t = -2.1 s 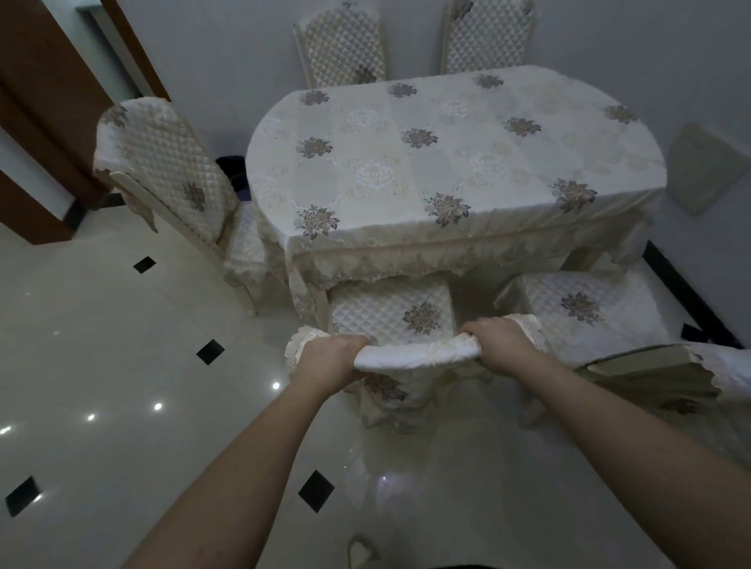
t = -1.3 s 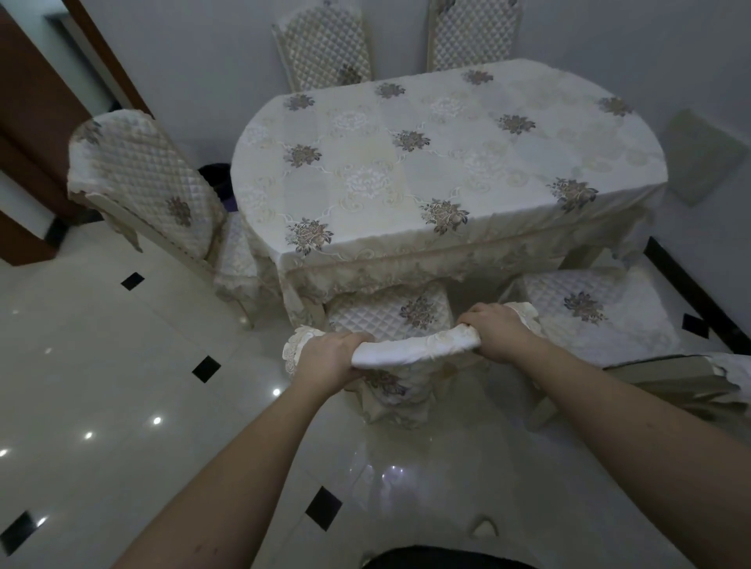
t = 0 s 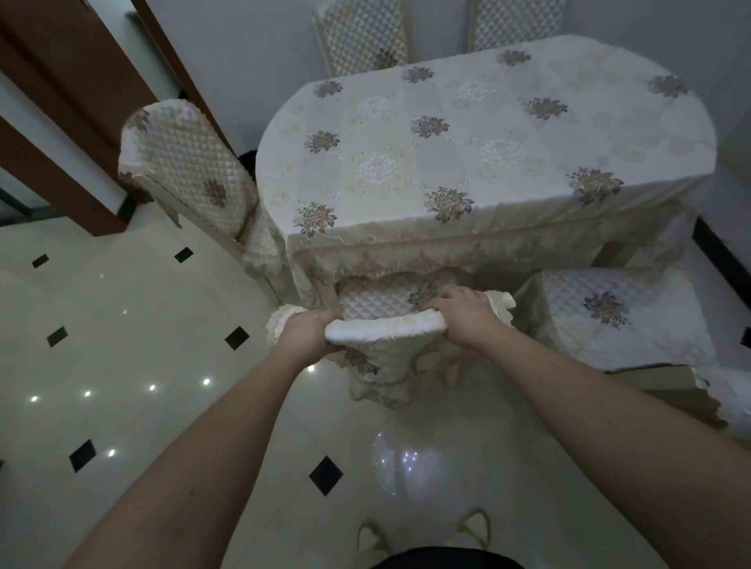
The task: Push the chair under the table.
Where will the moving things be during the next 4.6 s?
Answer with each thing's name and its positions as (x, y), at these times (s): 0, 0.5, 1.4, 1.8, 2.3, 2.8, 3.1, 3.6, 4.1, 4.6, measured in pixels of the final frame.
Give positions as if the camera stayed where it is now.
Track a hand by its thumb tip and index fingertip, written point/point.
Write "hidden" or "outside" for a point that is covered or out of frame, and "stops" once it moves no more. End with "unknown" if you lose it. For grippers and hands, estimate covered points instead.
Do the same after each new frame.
dining chair with cream quilted cover: (645, 364) (645, 364) (645, 364) (645, 364) (645, 364) (645, 364) (645, 364) (743, 394) (728, 391) (714, 392)
left hand: (341, 340)/(337, 328) (330, 355)/(332, 321) (423, 389)/(430, 345) (633, 476)/(657, 422) outside outside outside outside outside outside
right hand: (437, 330)/(421, 306) (445, 348)/(446, 303) (512, 429)/(534, 379) outside outside outside outside outside outside outside

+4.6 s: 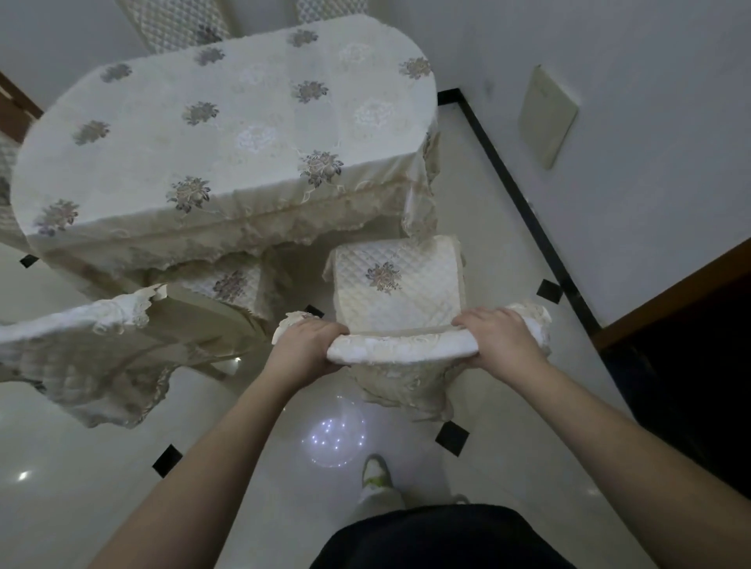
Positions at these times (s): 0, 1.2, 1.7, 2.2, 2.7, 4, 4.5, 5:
dining chair with cream quilted cover: (401, 343) (368, 366) (342, 358) (343, 323) (344, 305) (346, 294) (349, 290) (343, 297)
left hand: (345, 362)/(341, 344) (283, 411)/(283, 388) (248, 399)/(254, 376) (251, 339)/(254, 320) (260, 302)/(258, 290) (272, 300)/(248, 259) (289, 312)/(280, 263) (252, 314)/(241, 269)
right hand: (460, 359)/(453, 325) (427, 384)/(414, 369) (388, 366)/(375, 348) (378, 307)/(368, 300) (374, 280)/(362, 270) (375, 266)/(363, 247) (369, 276)/(362, 239) (332, 286)/(329, 244)

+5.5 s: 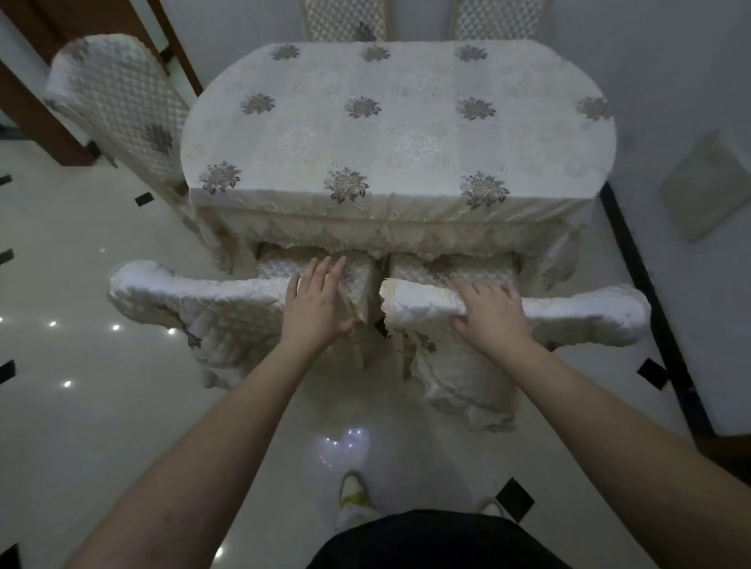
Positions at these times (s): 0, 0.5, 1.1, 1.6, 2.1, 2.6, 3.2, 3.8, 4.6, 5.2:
dining chair with cream quilted cover: (475, 328) (463, 322) (464, 319) (466, 319) (464, 314) (465, 318) (460, 315) (459, 317) (460, 322) (465, 331)
left hand: (355, 318)/(339, 259) (315, 308)/(314, 269) (306, 302)/(308, 288) (307, 302)/(309, 289) (321, 299)/(319, 289) (323, 309)/(322, 286) (321, 302)/(321, 285) (322, 299)/(323, 284) (324, 308)/(326, 283) (327, 315)/(326, 274)
right hand: (452, 316)/(454, 282) (425, 303)/(434, 284) (423, 300)/(426, 284) (421, 298)/(428, 288) (421, 295)/(426, 284) (426, 315)/(430, 297) (424, 303)/(423, 293) (419, 300)/(417, 289) (422, 301)/(413, 271) (413, 310)/(415, 274)

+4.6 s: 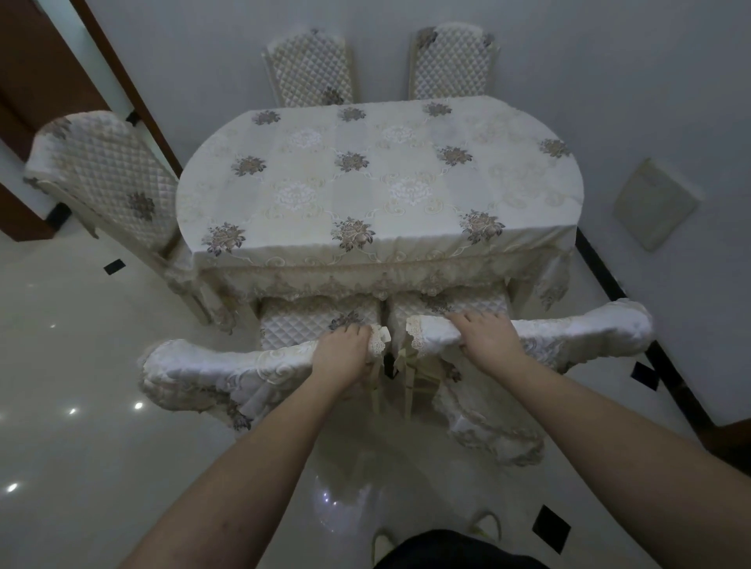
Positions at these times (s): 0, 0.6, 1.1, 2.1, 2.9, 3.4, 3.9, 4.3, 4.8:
left hand: (365, 357)/(363, 331) (374, 363)/(364, 323) (458, 334)/(457, 305) outside outside outside outside (727, 27)/(703, 28) (682, 17)/(665, 13)
right hand: (464, 337)/(449, 309) (457, 346)/(453, 312) (517, 344)/(518, 318) outside outside outside outside (750, 29)/(745, 31) (700, 19)/(694, 20)

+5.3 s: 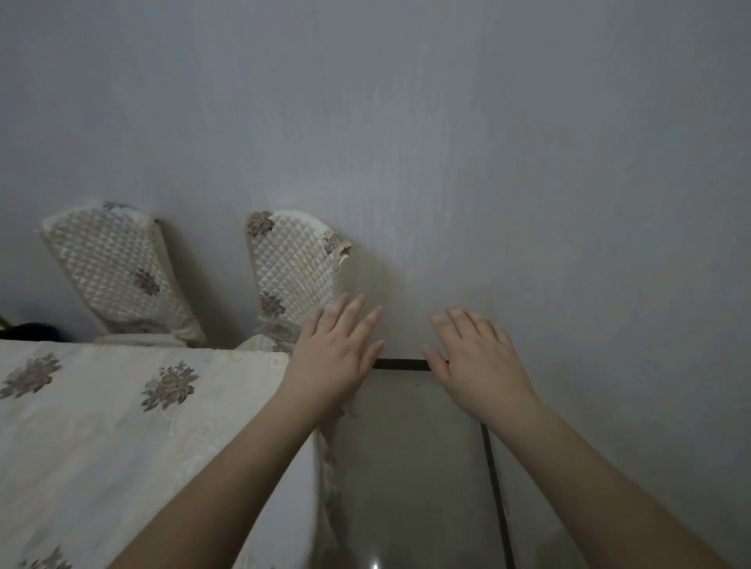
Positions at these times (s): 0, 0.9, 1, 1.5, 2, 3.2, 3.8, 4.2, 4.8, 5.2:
dining chair with cream quilted cover: (293, 282) (293, 282) (293, 282) (293, 282) (293, 282) (292, 269) (265, 275) (239, 284) (230, 284) (237, 270)
left hand: (378, 339)/(372, 314) (363, 229)/(355, 219) (360, 228)/(353, 217) (325, 225)/(316, 216) (294, 236)/(290, 217) (277, 236)/(283, 218) (239, 243)/(243, 227) (202, 255)/(203, 240) (192, 253)/(196, 240) (213, 252)/(199, 235)
right hand: (428, 347)/(441, 323) (395, 224)/(400, 220) (389, 221)/(394, 217) (346, 213)/(347, 198) (319, 220)/(323, 213) (318, 244)/(322, 231) (292, 247)/(289, 235) (265, 255)/(257, 243) (254, 259)/(249, 250) (249, 241)/(248, 240)

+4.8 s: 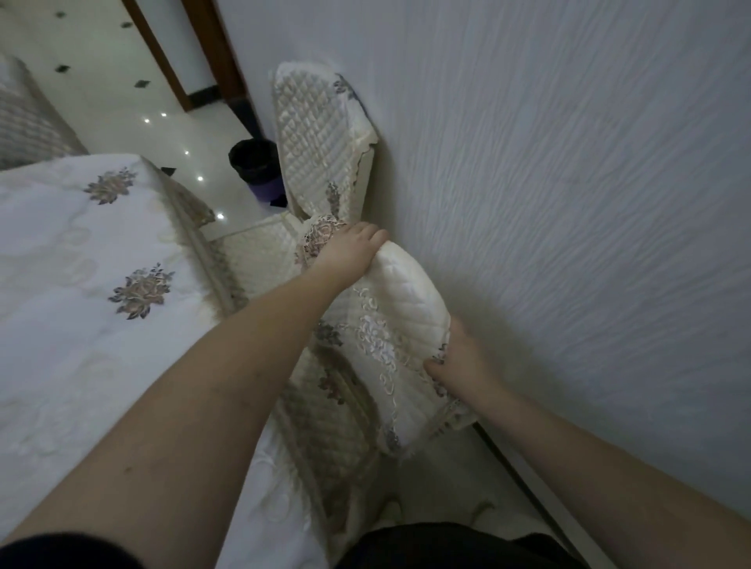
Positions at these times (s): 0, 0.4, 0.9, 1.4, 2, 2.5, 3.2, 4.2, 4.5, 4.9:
dining chair with cream quilted cover: (370, 346) (382, 345) (377, 337) (381, 345) (384, 350) (386, 348) (389, 349) (389, 368) stops
left hand: (357, 259)/(379, 238) (376, 293)/(380, 247) (483, 368)/(426, 351) (464, 398)/(425, 350) (466, 411)/(424, 360) (465, 404)/(424, 352) (489, 389)/(423, 349) (402, 474)/(363, 423) outside unknown
right hand: (419, 362)/(434, 319) (433, 336)/(440, 311) (404, 297)/(406, 293) (418, 327)/(416, 325) (420, 338)/(421, 335) (421, 329)/(423, 326) (427, 344)/(421, 328) (452, 379)/(435, 339) (398, 520)/(371, 460) outside

